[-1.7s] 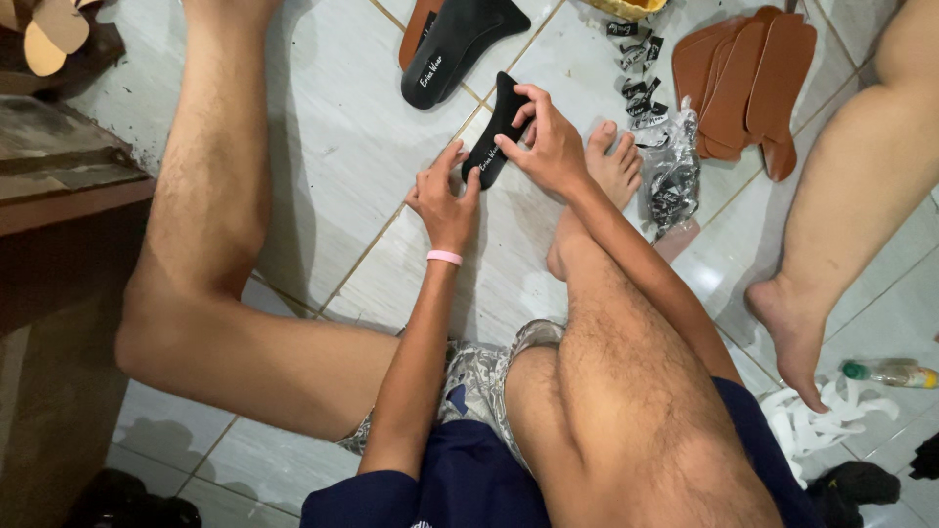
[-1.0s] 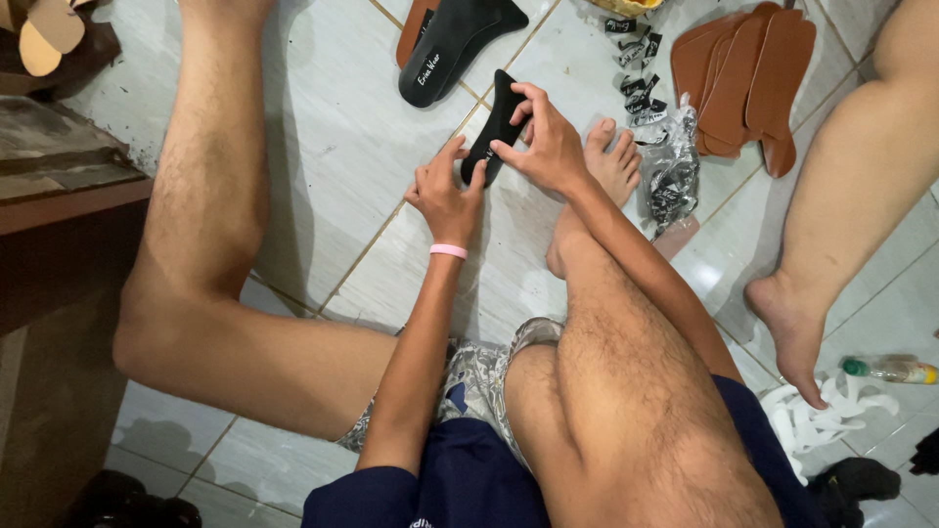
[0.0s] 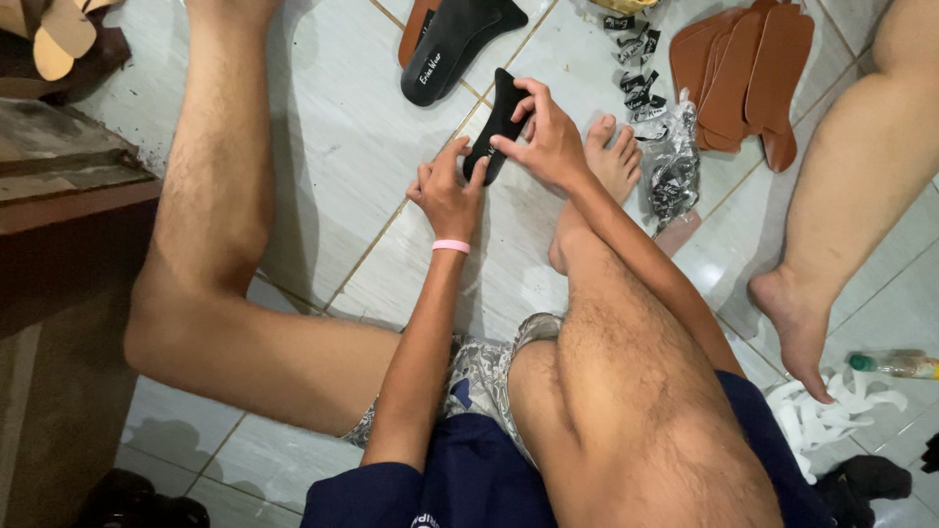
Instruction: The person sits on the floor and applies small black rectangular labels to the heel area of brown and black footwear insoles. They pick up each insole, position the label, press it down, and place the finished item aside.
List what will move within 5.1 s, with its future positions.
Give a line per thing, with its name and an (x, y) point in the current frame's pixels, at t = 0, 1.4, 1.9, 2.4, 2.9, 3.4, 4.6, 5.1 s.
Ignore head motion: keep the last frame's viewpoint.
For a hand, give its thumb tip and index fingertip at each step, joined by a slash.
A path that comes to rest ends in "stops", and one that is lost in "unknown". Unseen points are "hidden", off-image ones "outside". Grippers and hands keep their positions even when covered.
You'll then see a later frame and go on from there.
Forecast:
black and brown two-sided insole: (496, 128) (496, 125) (493, 130) (467, 89) (442, 63) stops
black and brown two-sided insole: (778, 67) (778, 67) (778, 67) (778, 67) (778, 67) (778, 67) (487, 157) (480, 158)
left hand: (487, 160)/(467, 133) (499, 179)/(457, 136) (486, 176)/(440, 139) (436, 140)/(437, 125) (382, 133)/(366, 125) (403, 144)/(393, 132) (454, 185)/(443, 158) (472, 214)/(447, 173)
right hand: (489, 141)/(513, 73) (541, 78)/(559, 47) (541, 81)/(558, 50) (563, 78)/(578, 48) (568, 87)/(584, 61) (690, 124)/(754, 93) (581, 107)/(603, 66) unknown

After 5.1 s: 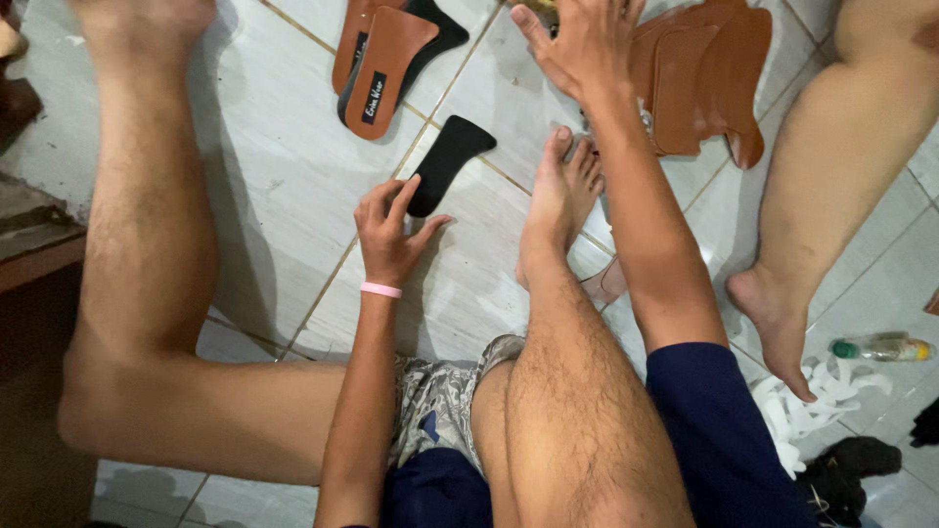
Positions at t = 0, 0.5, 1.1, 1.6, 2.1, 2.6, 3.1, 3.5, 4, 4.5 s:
black and brown two-sided insole: (446, 163) (449, 165) (455, 162) (456, 145) (463, 140) stops
left hand: (445, 218)/(415, 180) (444, 219)/(416, 180) (436, 221)/(416, 174) (444, 204)/(415, 171) (450, 206)/(429, 175) stops

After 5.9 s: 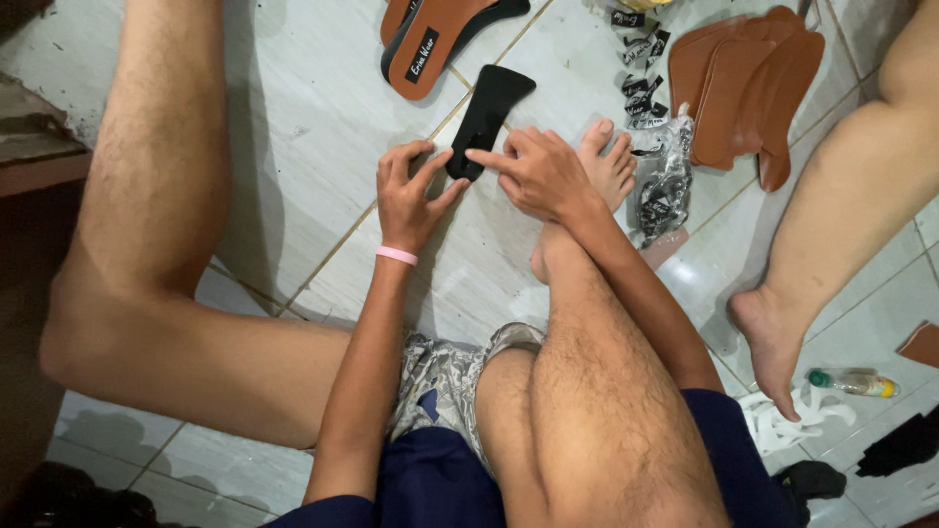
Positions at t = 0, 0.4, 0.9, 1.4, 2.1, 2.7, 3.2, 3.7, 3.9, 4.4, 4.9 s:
small black label with white lettering: hidden hidden hidden hidden (606, 93) (510, 213) (510, 194) (491, 164) (483, 169) (474, 161) (471, 157)
left hand: (460, 183)/(448, 154) (460, 183)/(447, 154) (458, 183)/(446, 154) (453, 179)/(449, 145) (424, 170)/(420, 145) (502, 224)/(502, 198) (495, 206)/(492, 196) (467, 183)/(454, 163) (467, 187)/(447, 159) (461, 173)/(457, 159) (457, 161)/(451, 163)
right hand: (505, 166)/(471, 146) (508, 159)/(477, 132) (506, 164)/(474, 140) (649, 120)/(714, 71) (596, 107)/(632, 47) (517, 231)/(508, 149) (522, 196)/(528, 140) (503, 163)/(513, 114) (494, 168)/(497, 116) (486, 155)/(491, 110) (483, 149)/(489, 110)

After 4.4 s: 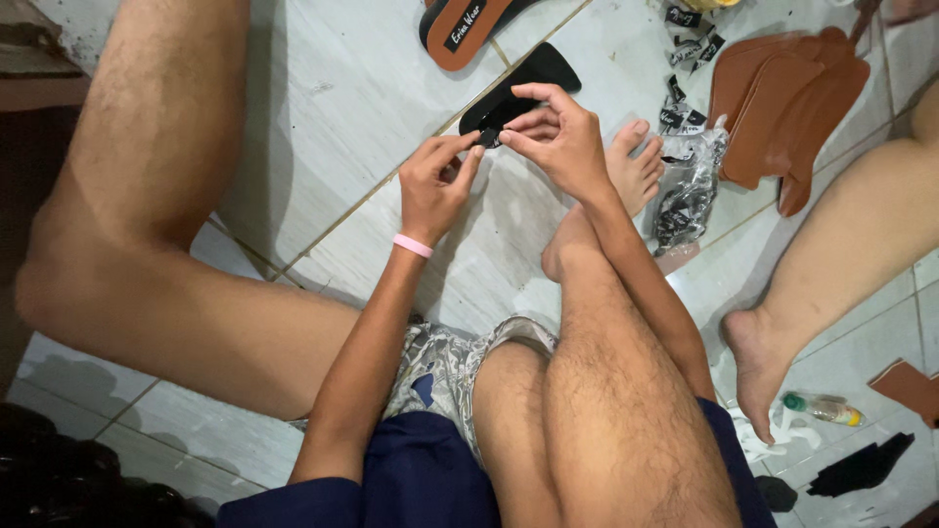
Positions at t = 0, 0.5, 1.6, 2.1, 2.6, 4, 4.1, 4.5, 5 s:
small black label with white lettering: (491, 141) (490, 136) (494, 120) stops
left hand: (478, 151)/(475, 136) (475, 138)/(468, 139) (467, 155)/(452, 129) (472, 158)/(478, 122) (472, 160)/(469, 119) (467, 163)/(475, 120) (469, 162)/(463, 111) (467, 164)/(480, 118) (466, 164)/(481, 119)
right hand: (505, 136)/(516, 90) (503, 129)/(515, 89) (504, 114)/(516, 78) (501, 108)/(515, 72) (504, 101)/(517, 66) (504, 94)/(519, 55) (504, 94)/(520, 54) (501, 94)/(519, 52) (493, 102)/(519, 50)

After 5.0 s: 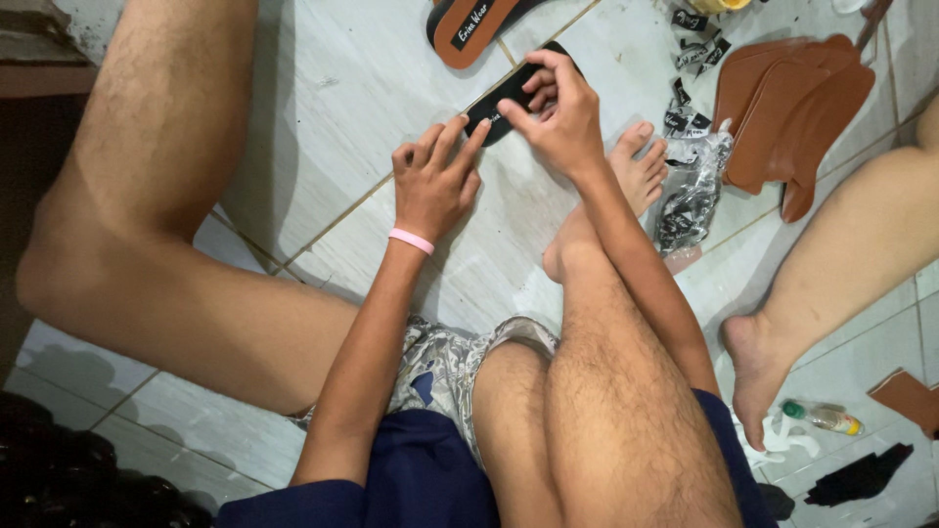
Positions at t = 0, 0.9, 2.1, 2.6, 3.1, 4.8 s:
black and brown two-sided insole: (519, 92) (514, 94) (505, 36) stops
small black label with white lettering: (499, 116) (496, 118) (484, 64) stops
left hand: (470, 165)/(486, 121) (471, 163)/(483, 117) (297, 55)/outside unknown
right hand: (499, 104)/(526, 53) (497, 99)/(539, 29) (628, 120)/(644, 135) unknown

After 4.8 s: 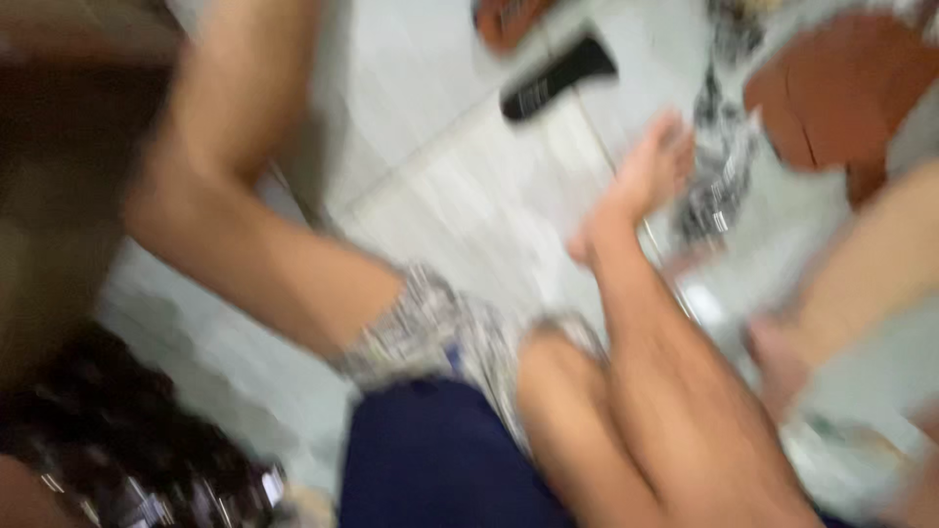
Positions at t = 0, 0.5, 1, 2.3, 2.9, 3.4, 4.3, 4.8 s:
black and brown two-sided insole: (558, 79) (558, 79) (558, 79) (567, 79) (565, 79) (568, 77) (580, 91) (582, 90)
right hand: (666, 115)/(688, 121) (666, 99)/(685, 107) (679, 117)/(726, 98) (548, 95)/(607, 7) (551, 83)/outside (616, 47)/outside outside outside

